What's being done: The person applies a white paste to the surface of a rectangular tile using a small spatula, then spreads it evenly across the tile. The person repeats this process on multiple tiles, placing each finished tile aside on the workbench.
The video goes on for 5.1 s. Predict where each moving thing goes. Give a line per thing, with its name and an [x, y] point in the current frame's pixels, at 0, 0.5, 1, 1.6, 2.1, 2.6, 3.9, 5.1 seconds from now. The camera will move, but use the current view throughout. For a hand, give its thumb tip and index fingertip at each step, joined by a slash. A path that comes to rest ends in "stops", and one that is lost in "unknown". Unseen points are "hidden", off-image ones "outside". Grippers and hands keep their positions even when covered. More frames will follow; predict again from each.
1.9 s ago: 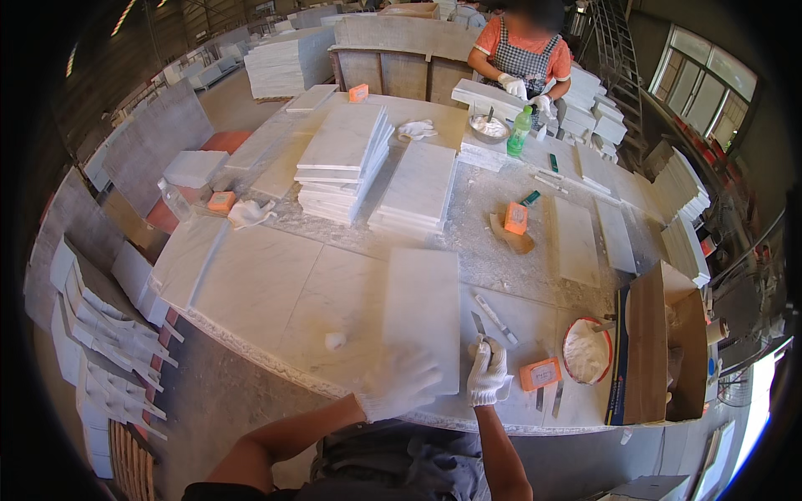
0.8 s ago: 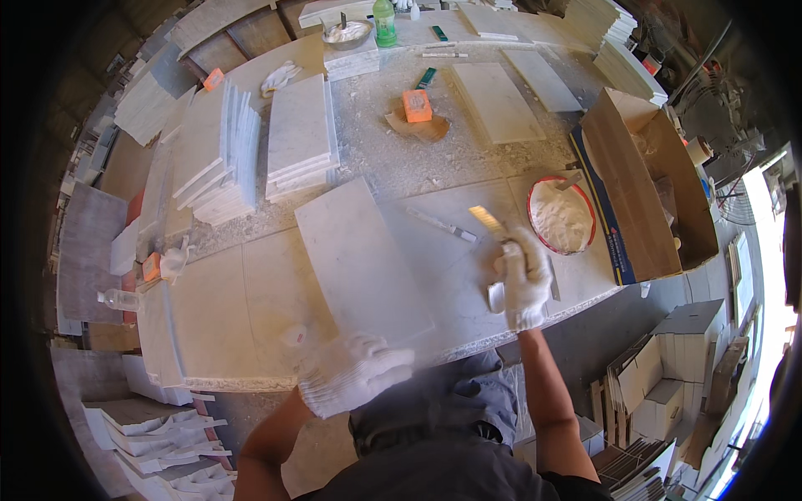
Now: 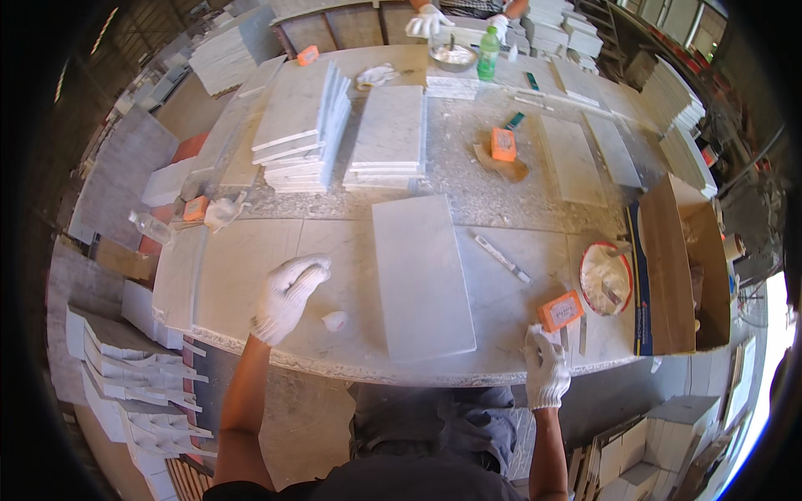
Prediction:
small folded piece of sandpaper: [535, 332] [494, 232] [322, 74] [304, 82] [307, 80] [307, 71] [530, 315] [529, 299]
left hand: [319, 275]/[322, 267] [349, 224]/[346, 211] [347, 215]/[336, 196] [345, 217]/[335, 202] [345, 214]/[335, 201] [347, 214]/[336, 200] [351, 212]/[340, 200] [405, 378]/[401, 359]
right hand: [531, 350]/[536, 335] [509, 258]/[504, 245] [323, 74]/[326, 74] [298, 86]/[311, 84] [313, 84]/[329, 83] [311, 71]/[310, 72] [533, 335]/[531, 318] [517, 314]/[524, 294]

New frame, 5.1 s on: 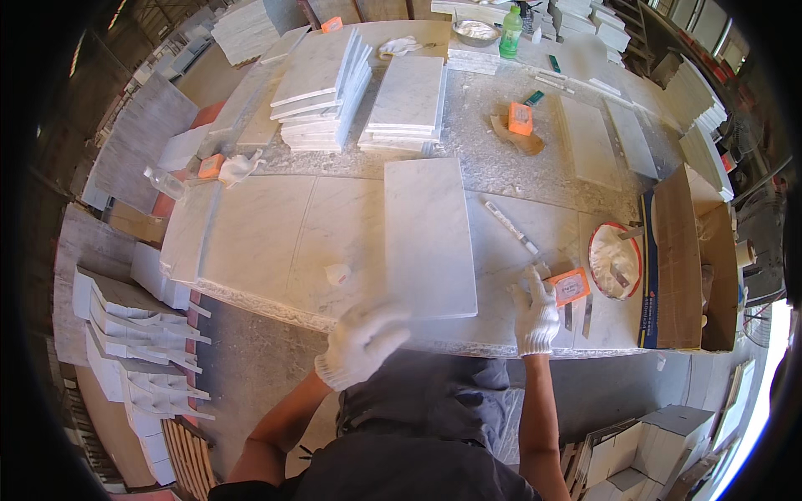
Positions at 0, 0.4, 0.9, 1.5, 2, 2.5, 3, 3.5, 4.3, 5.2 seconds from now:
left hand: [401, 336]/[400, 316] [476, 209]/[466, 175] [470, 318]/[471, 272] [414, 370]/[413, 342] [412, 329]/[399, 297] [407, 267]/[392, 246] [409, 273]/[397, 255] [405, 290]/[395, 269] [309, 250]/[298, 231] [318, 224]/[311, 212]
right hand: [522, 286]/[532, 267] [526, 309]/[534, 295] [526, 310]/[531, 297] [530, 307]/[535, 294] [491, 326]/[499, 304] [470, 292]/[484, 273] [473, 298]/[479, 284] [459, 318]/[473, 289] [408, 253]/[416, 214] [375, 228]/[378, 196]

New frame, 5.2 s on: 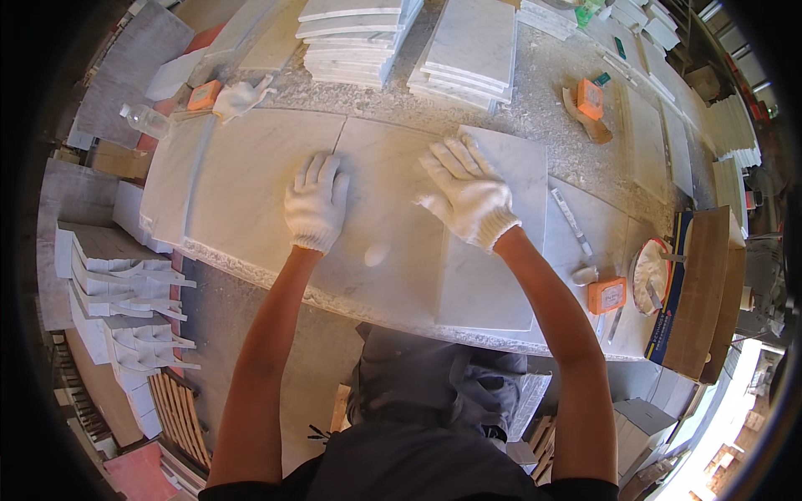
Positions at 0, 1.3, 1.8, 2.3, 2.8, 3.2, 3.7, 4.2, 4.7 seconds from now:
right hand: [425, 196]/[430, 155] [497, 385]/[505, 366] [491, 376]/[497, 358] [502, 357]/[521, 328] [489, 211]/[517, 170] [500, 147]/[526, 121] [474, 169]/[500, 134] [462, 168]/[479, 129] [439, 229]/[450, 183]

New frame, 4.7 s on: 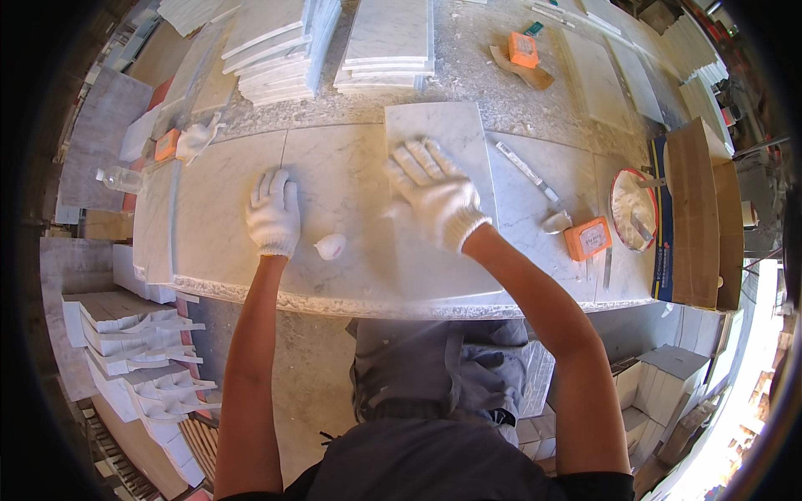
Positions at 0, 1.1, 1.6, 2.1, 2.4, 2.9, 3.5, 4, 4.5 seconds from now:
left hand: [290, 185]/[284, 174] [289, 188]/[285, 177] [290, 187]/[284, 175] [289, 185]/[281, 173] [295, 197]/[288, 184] [296, 228]/[286, 216] [299, 232]/[289, 218] [299, 234]/[291, 220] [298, 253]/[285, 236]
right hand: [387, 210]/[390, 164] [381, 177]/[387, 132] [423, 243]/[426, 199] [508, 321]/[520, 294] [497, 353]/[496, 335] [475, 349]/[479, 336] [465, 319]/[475, 281] [469, 261]/[480, 223] [607, 303]/[624, 280]

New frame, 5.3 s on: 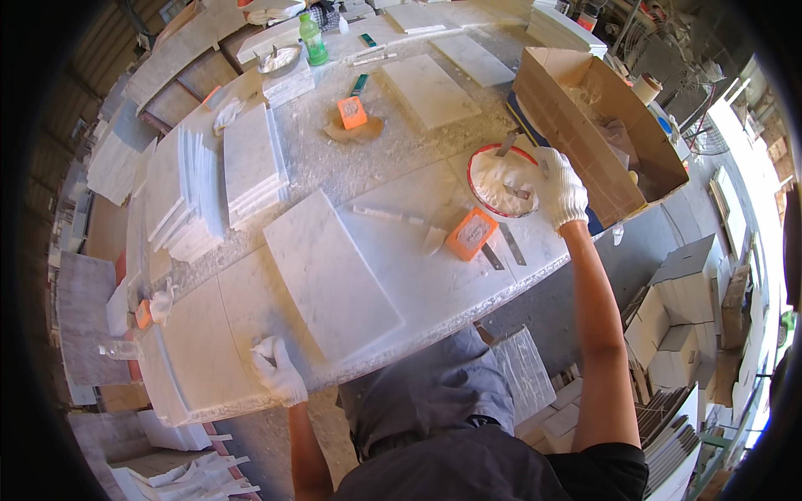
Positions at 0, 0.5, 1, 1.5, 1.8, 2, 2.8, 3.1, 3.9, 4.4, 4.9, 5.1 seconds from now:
thin metal spatula blade: [508, 144] [511, 143] [541, 169] [530, 176] [529, 175] [529, 169] [325, 256] [321, 261] [348, 257] [328, 257] [313, 268] [308, 270]
small white squeeze bottle: [264, 348] [266, 349] [266, 349] [265, 349] [265, 347] [266, 348] [264, 323] [264, 322] [261, 327] [262, 318] [264, 307] [264, 307]
left hand: [278, 342]/[265, 341] [277, 343]/[271, 342] [278, 342]/[273, 342] [276, 341]/[267, 341] [278, 341]/[271, 340] [278, 342]/[271, 341] [289, 317]/[271, 316] [289, 317]/[270, 315] [283, 320]/[270, 316] [283, 309]/[272, 309] [287, 300]/[276, 303] [287, 300]/[273, 300]
right hand: [531, 173]/[536, 150] [511, 148]/[512, 144] [550, 171]/[550, 166] [539, 175]/[538, 172] [543, 173]/[540, 172] [543, 168]/[539, 164] [345, 249]/[345, 247] [341, 259]/[341, 249] [346, 284]/[342, 288] [350, 265]/[339, 258] [330, 282]/[322, 259] [325, 283]/[316, 265]

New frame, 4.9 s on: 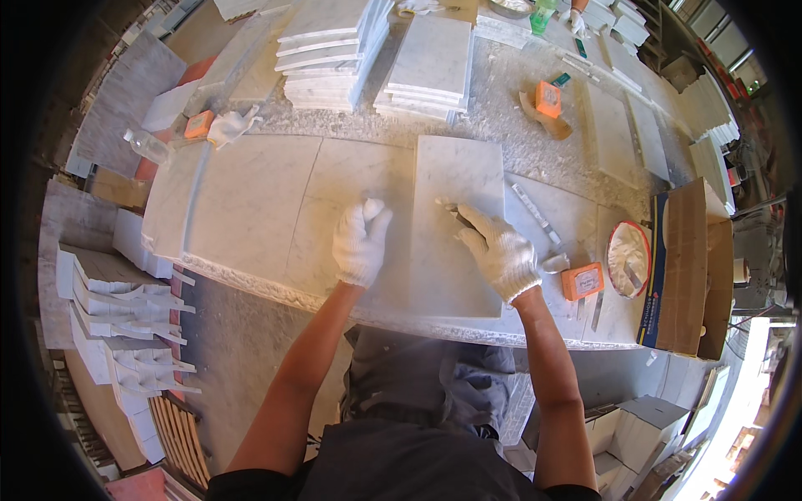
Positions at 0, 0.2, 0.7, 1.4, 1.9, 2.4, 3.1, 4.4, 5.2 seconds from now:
thin metal spatula blade: [456, 212] [449, 209] [448, 197] [449, 196] [456, 206] [454, 219] [456, 246] [449, 245] [449, 244]
small white squeeze bottle: [372, 209] [372, 210] [372, 209] [372, 210] [373, 209] [372, 209] [375, 203] [404, 200] [407, 200]
left hand: [387, 215]/[375, 209] [387, 214]/[374, 205] [387, 215]/[370, 198] [387, 217]/[369, 197] [386, 216]/[372, 203] [385, 214]/[373, 206] [381, 216]/[371, 188] [393, 211]/[405, 186] [395, 205]/[404, 191]
right hand: [460, 235]/[464, 208] [454, 232]/[453, 208] [454, 218]/[454, 197] [451, 224]/[446, 197] [457, 232]/[454, 208] [454, 241]/[450, 212] [452, 273]/[457, 240] [446, 272]/[454, 238] [446, 271]/[454, 238]

